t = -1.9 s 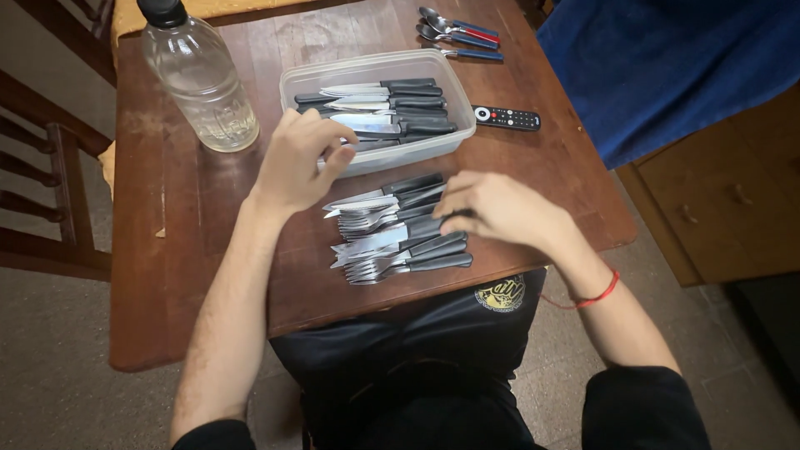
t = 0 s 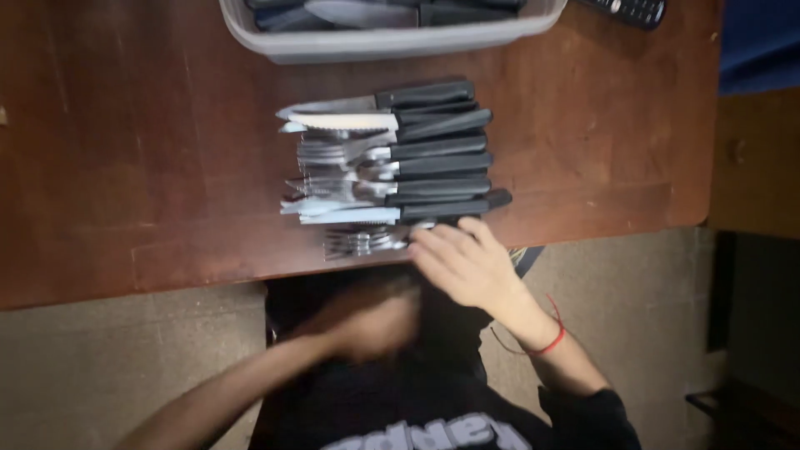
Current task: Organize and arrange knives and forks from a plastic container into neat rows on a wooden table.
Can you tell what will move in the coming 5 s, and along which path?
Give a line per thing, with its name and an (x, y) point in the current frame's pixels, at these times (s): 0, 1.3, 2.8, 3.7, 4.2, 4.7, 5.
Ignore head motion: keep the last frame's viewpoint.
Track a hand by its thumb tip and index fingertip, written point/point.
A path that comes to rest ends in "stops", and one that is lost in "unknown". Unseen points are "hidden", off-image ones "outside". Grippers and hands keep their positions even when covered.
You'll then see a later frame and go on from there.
pile of black-handled knives and forks: (390, 169) (390, 169) (390, 169) (391, 162) (561, 145) (660, 136) (686, 163)
left hand: (412, 337)/(399, 324) (429, 288)/(410, 303) (344, 142)/(343, 94) (355, 130)/(320, 80) (546, 131)/(512, 76) (629, 127)/(597, 62) (594, 188)/(569, 118)
right hand: (420, 252)/(408, 247) (478, 243)/(464, 231) (488, 156)/(496, 103) (420, 237)/(391, 125) (556, 211)/(554, 111) (622, 191)/(645, 86) (632, 236)/(687, 128)

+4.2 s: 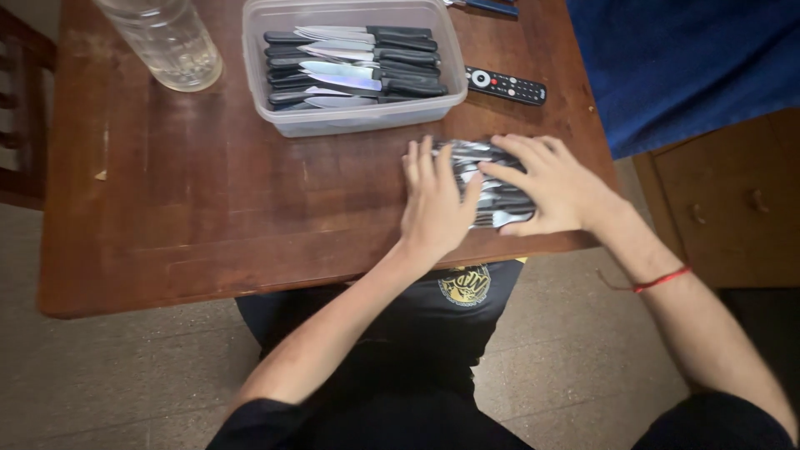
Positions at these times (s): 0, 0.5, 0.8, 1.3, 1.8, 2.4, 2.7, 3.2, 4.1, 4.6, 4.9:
pile of black-handled knives and forks: (485, 185) (550, 170) (551, 169) (484, 183) stops
black-handled knife: (365, 31) (365, 31) (365, 31) (365, 31) (365, 31) (365, 31) outside (310, 70) (323, 209) (316, 212) (316, 212)
black-handled knife: hidden hidden hidden (457, 78) (457, 78) (457, 78) (457, 78) (457, 78) (457, 78) (333, 24) (348, 21)
left hand: (476, 180)/(446, 148) (533, 173)/(501, 136) (507, 205)/(482, 165) (401, 377)/(370, 385) (363, 373)/(353, 382) (42, 109)/(137, 144) (111, 52)/(142, 81) (170, 72)/(188, 88) (171, 53)/(189, 71) stops
right hand: (500, 240)/(481, 168) (549, 222)/(535, 147) (560, 250)/(560, 163) (710, 406)/(796, 385) unknown

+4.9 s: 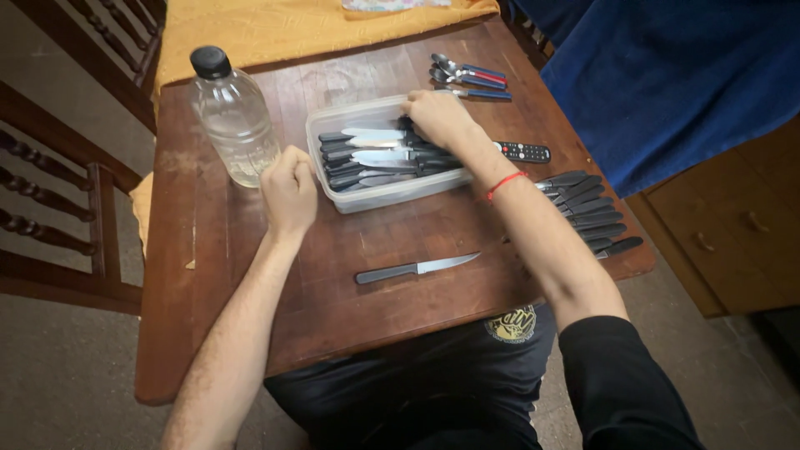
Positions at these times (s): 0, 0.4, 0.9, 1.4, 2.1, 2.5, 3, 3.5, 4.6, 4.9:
black-handled knife: (406, 122) (410, 118) (422, 187) (413, 249) (416, 255) stops
black-handled knife: (399, 130) (399, 130) (399, 130) (399, 130) (393, 128) (396, 128) (411, 143) (401, 209) (411, 245) (411, 245)
black-handled knife: hidden hidden hidden hidden hidden hidden (395, 129) (395, 129) (396, 129) (402, 96)
left hand: (298, 163)/(308, 174) (365, 176)/(360, 154) (389, 200)/(390, 188) (348, 169)/(355, 160) (331, 163)/(341, 161) (339, 164)/(344, 167) (384, 193)/(381, 173) (393, 221)/(387, 206) (337, 172)/(346, 161) (349, 172)/(349, 164)
right hand: (419, 123)/(411, 116) (406, 151)/(406, 129) (421, 193)/(414, 189) (405, 255)/(402, 249) (406, 139)/(402, 139) (406, 132)/(406, 127) (402, 152)/(424, 144) (418, 215)/(410, 210) (403, 139)/(397, 138) (403, 113)/(408, 107)

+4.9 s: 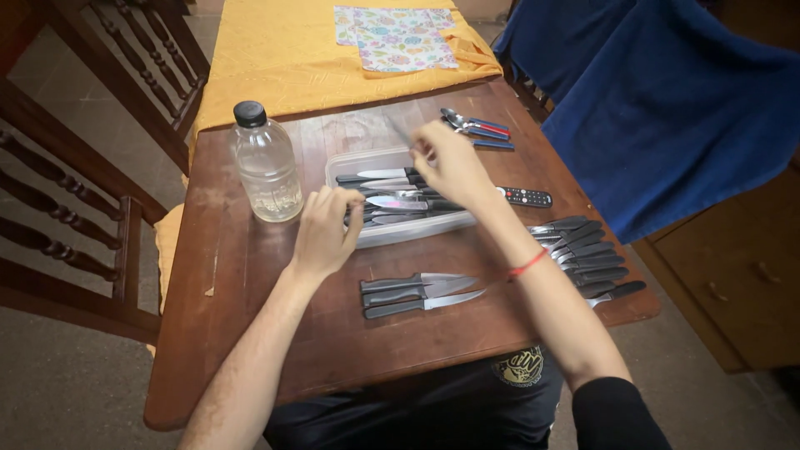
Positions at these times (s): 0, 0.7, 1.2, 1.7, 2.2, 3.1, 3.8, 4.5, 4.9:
black-handled knife: (412, 141) (414, 236) (414, 262) (427, 270) stops
black-handled knife: hidden (408, 168) (408, 168) (408, 168) (403, 169) (451, 137) (459, 236) (421, 257) (434, 263)
left hand: (361, 208)/(362, 200) (399, 233)/(389, 238) (359, 211)/(369, 204) (407, 163)/(408, 167) (413, 166)/(415, 167) (437, 148)/(447, 131) (400, 216)/(414, 200) (386, 160)/(392, 160) (409, 170)/(407, 169)
right hand: (413, 156)/(417, 151) (425, 245)/(419, 234) (409, 262)/(408, 266) (436, 245)/(417, 247) (429, 245)/(422, 250) (438, 225)/(432, 221) (435, 242)/(434, 229) (401, 255)/(394, 257) (407, 254)/(400, 256)

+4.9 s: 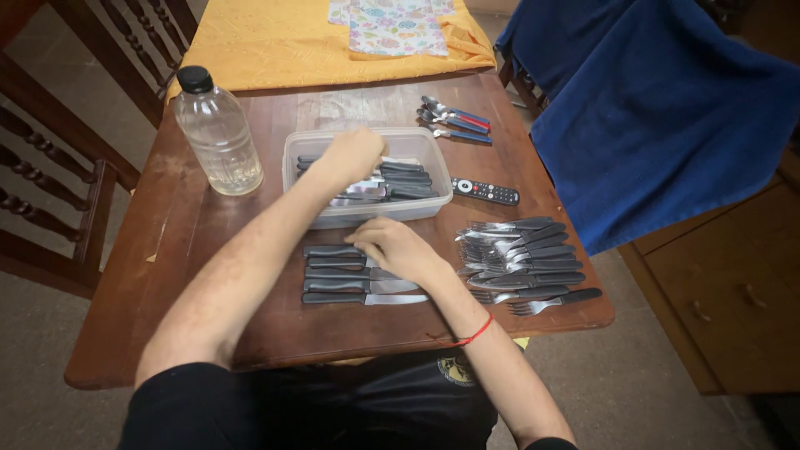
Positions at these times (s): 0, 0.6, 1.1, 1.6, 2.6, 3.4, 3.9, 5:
black-handled knife: (381, 164) (378, 166) (395, 169) (358, 239) stops
black-handled fork: hidden hidden hidden hidden (391, 173) (407, 167) (352, 260) (356, 258)
left hand: (377, 159)/(377, 158) (372, 165)/(377, 157) (385, 185)/(391, 159) (295, 167)/(294, 153) (377, 168)/(379, 171) (392, 196)/(397, 180) (291, 155)/(296, 153) (380, 179)/(376, 179)
right hand: (355, 243)/(349, 245) (367, 234)/(356, 232) (398, 187)/(410, 160) (356, 244)/(354, 237) (352, 249)/(355, 247) (396, 185)/(414, 168) (359, 269)/(354, 258) (365, 252)/(362, 249)

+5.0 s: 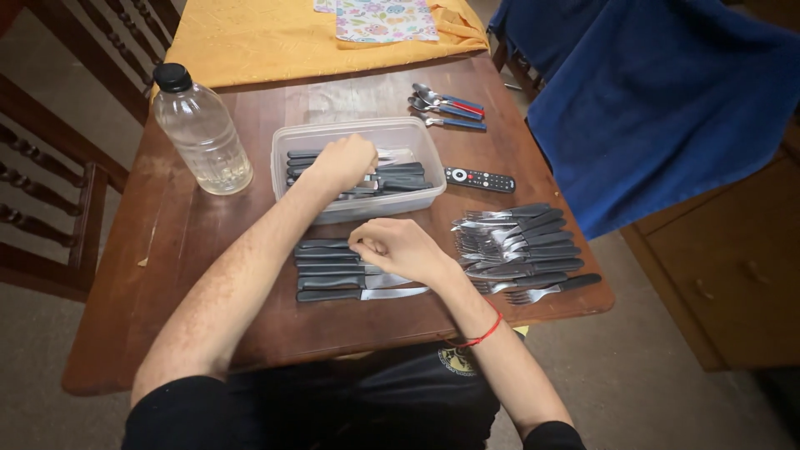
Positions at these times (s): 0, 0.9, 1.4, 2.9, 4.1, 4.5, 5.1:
black-handled fork: (381, 169) (386, 169) (351, 257) (351, 271) stops
black-handled fork: hidden hidden (362, 166) (390, 127) (340, 250) (344, 256) (344, 256)
black-handled utensil: hidden hidden hidden hidden (370, 171) (383, 174) (392, 140)
left hand: (372, 171)/(368, 171) (367, 204)/(359, 198) (279, 168)/(267, 169) (388, 140)/(392, 125) (309, 165)/(310, 161) (373, 169)/(375, 170) (381, 152)/(391, 135)
right hand: (357, 247)/(354, 244) (371, 193)/(384, 174) (356, 262)/(354, 254) (397, 233)/(393, 226) (356, 258)/(352, 253) (366, 255)/(363, 258) (397, 224)/(389, 215)

